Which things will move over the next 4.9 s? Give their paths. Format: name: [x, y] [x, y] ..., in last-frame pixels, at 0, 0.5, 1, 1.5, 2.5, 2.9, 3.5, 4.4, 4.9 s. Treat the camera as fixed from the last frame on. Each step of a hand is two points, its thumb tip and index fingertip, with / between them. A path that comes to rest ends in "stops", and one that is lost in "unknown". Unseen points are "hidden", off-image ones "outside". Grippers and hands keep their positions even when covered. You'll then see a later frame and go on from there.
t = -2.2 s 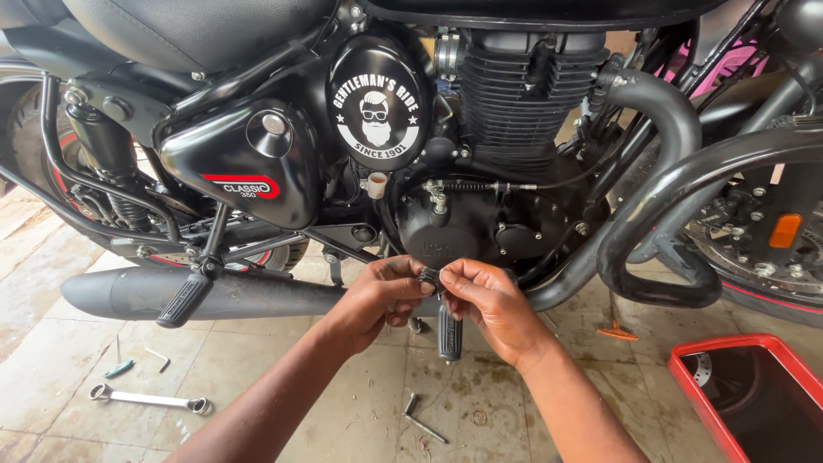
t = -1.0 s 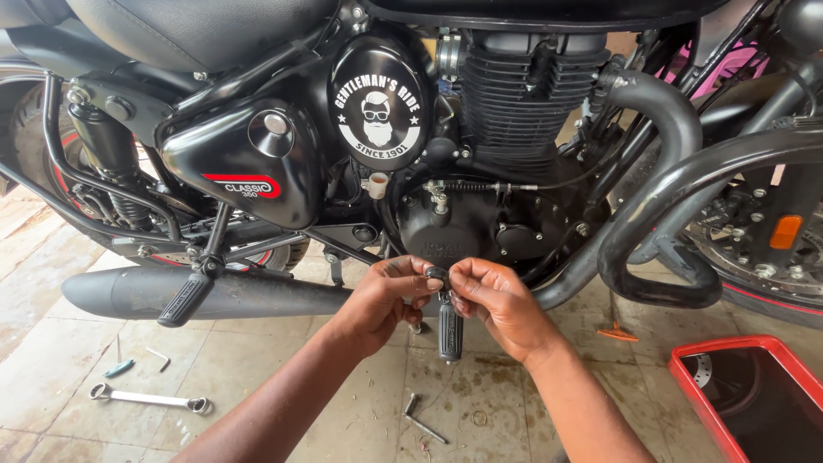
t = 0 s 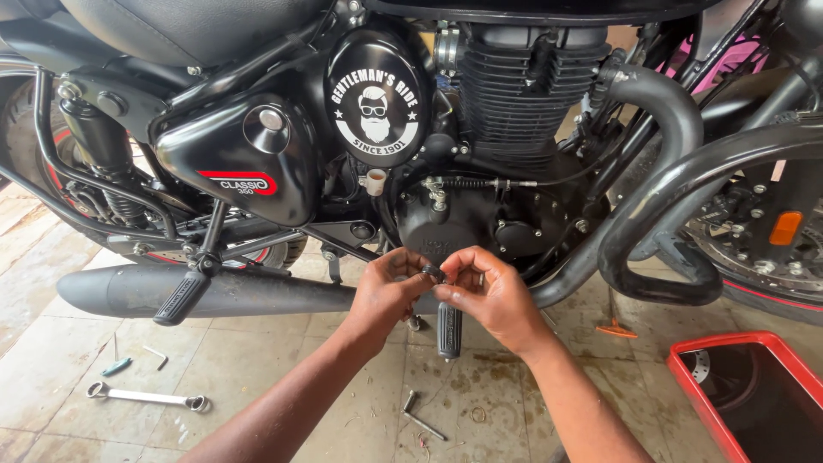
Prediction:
left hand: [435, 278]/[429, 274] [430, 281]/[426, 274] [428, 270]/[422, 271] [426, 261]/[423, 269] [429, 272]/[432, 275] [436, 279]/[437, 281] [433, 268]/[433, 266] [436, 276]/[429, 275] [435, 280]/[436, 276]
right hand: [441, 287]/[444, 275] [449, 284]/[446, 282] [455, 276]/[447, 270] [449, 276]/[442, 272] [458, 275]/[452, 281] [461, 276]/[451, 278] stops

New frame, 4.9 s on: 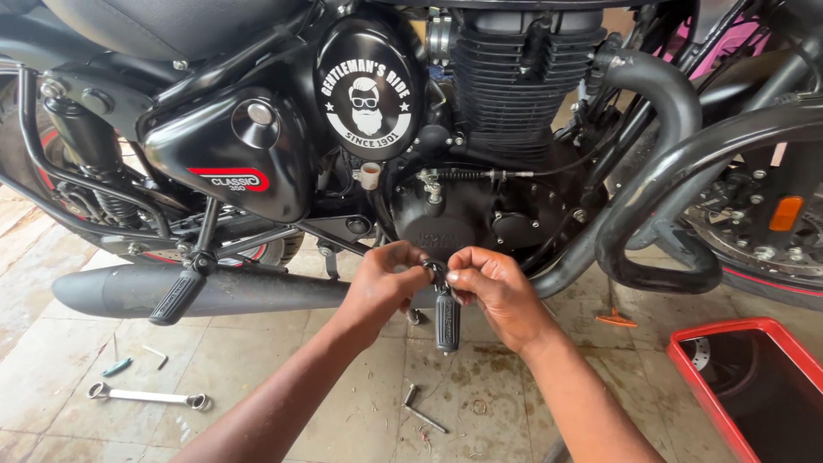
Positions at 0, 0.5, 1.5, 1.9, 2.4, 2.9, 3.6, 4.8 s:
small black round cap: [435, 270] [438, 263] [440, 258] [442, 258] [416, 292] [424, 279] [412, 293] [404, 288]
small white plastic disc: hidden hidden hidden hidden [379, 262] [390, 276] [404, 274] hidden
left hand: [431, 275]/[432, 270] [426, 269]/[423, 265] [438, 264]/[436, 268] [439, 268]/[435, 266] [376, 214]/[405, 235] [378, 225]/[412, 250] [394, 233]/[425, 263] [389, 230]/[418, 262]
right hand: [453, 276]/[451, 274] [451, 275]/[449, 278] [457, 258]/[447, 258] [454, 264]/[446, 256] [444, 295]/[441, 280] [433, 279]/[429, 267] [417, 291]/[417, 278] [408, 305]/[406, 276]

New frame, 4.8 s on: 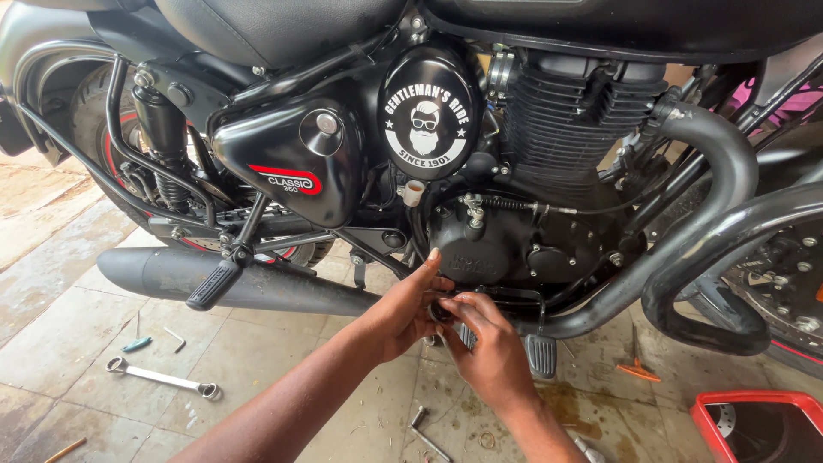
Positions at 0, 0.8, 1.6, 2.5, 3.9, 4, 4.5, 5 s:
small black round cap: [441, 311] [469, 298] [474, 285] [478, 285] [477, 292] [477, 294] [473, 286] [472, 286]
small white plastic disc: hidden [468, 305] [471, 294] [477, 294] [478, 302] [478, 302] [481, 289] [481, 286]
left hand: [432, 252]/[452, 286] [457, 276]/[465, 282] [465, 297]/[469, 279] [471, 302]/[466, 282] [470, 303]/[468, 283] [472, 306]/[468, 286] [472, 305]/[469, 280] [465, 276]/[475, 278]
right hand: [443, 329]/[444, 299] [462, 310]/[468, 281] [482, 305]/[480, 277] [483, 304]/[482, 282] [481, 308]/[482, 284] [482, 310]/[481, 286] [485, 300]/[489, 281] [472, 306]/[492, 275]

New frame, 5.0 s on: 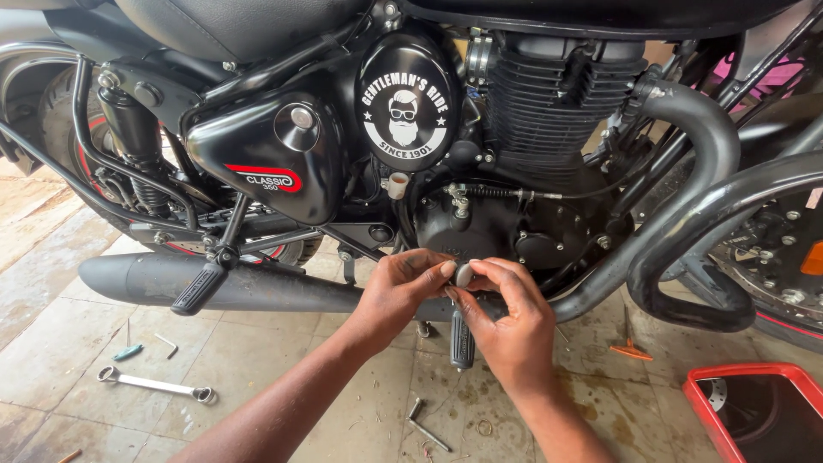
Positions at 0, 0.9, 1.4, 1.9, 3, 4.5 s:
small black round cap: [455, 274] [461, 268] [462, 273] [461, 273] [474, 272] [470, 273]
left hand: [448, 265]/[459, 267] [458, 281]/[465, 257] [451, 267]/[465, 264] [457, 286]/[465, 266] [461, 287]/[466, 258] [455, 293]/[461, 262]
right hand: [456, 294]/[473, 262] [464, 287]/[478, 270] [467, 285]/[473, 281] [467, 284]/[473, 279] [484, 287]/[478, 281] [481, 283]/[474, 269]

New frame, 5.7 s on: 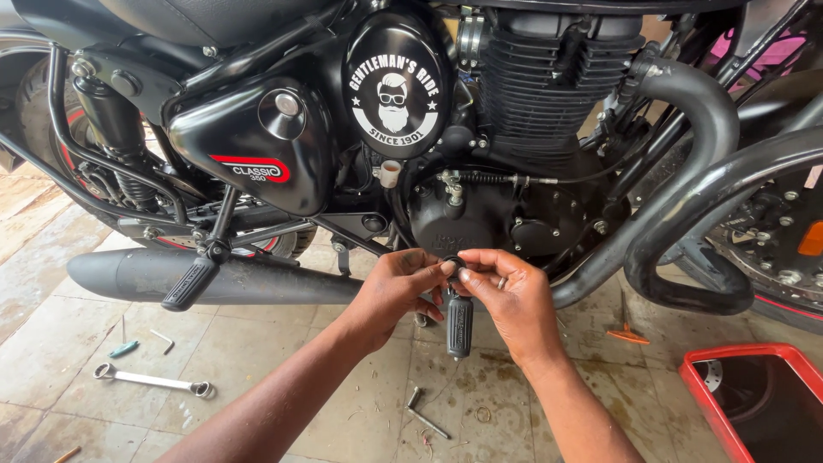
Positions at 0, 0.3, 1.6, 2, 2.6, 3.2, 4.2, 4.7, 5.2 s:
small black round cap: [453, 265] [452, 265] [446, 254] [428, 252] [415, 273] [416, 275] [428, 275] stops
small white plastic disc: hidden hidden [440, 289] [457, 279] [446, 276] [435, 292] [435, 277] stops
left hand: [450, 266]/[450, 277] [445, 260]/[443, 285] [436, 255]/[447, 269] [426, 253]/[434, 261] [419, 256]/[430, 258] [417, 253]/[439, 259] [418, 239]/[458, 263] [414, 229]/[454, 256] [416, 228]/[446, 255]
right hand: [466, 273]/[461, 256] [462, 280]/[461, 252] [439, 300]/[448, 276] [451, 291]/[455, 257] [446, 288]/[456, 273] [437, 309]/[436, 271] [431, 294]/[444, 263] [437, 290]/[445, 260] [436, 290]/[447, 261]

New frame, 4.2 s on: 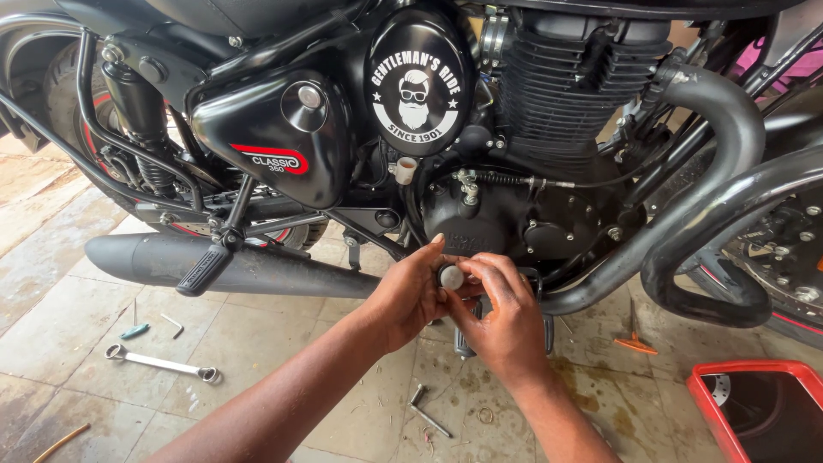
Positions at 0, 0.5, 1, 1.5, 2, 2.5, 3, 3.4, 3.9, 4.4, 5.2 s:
small black round cap: [444, 274] [447, 272] [447, 271] [449, 269] [452, 269] [456, 266] [465, 263] [469, 262] [472, 263] [450, 248] hidden
small white plastic disc: [451, 277] [455, 273] [455, 272] [457, 272] [457, 270] [459, 266] [470, 259] hidden hidden hidden hidden
left hand: [435, 237]/[474, 263] [432, 228]/[470, 256] [434, 226]/[461, 254] [437, 227]/[462, 252] [435, 225]/[458, 249] [441, 231]/[462, 247] [455, 256]/[475, 250] [458, 257]/[475, 252] [460, 259]/[480, 252] [441, 246]/[450, 233] [410, 185]/[406, 161]
right hand: [447, 293]/[461, 263] [453, 290]/[463, 260] [452, 290]/[464, 261] [456, 288]/[467, 263] [458, 288]/[463, 258] [462, 284]/[466, 261] [475, 274]/[477, 260] [470, 277]/[471, 259] [473, 276]/[475, 262] [457, 258]/[453, 243] [413, 174]/[421, 162]

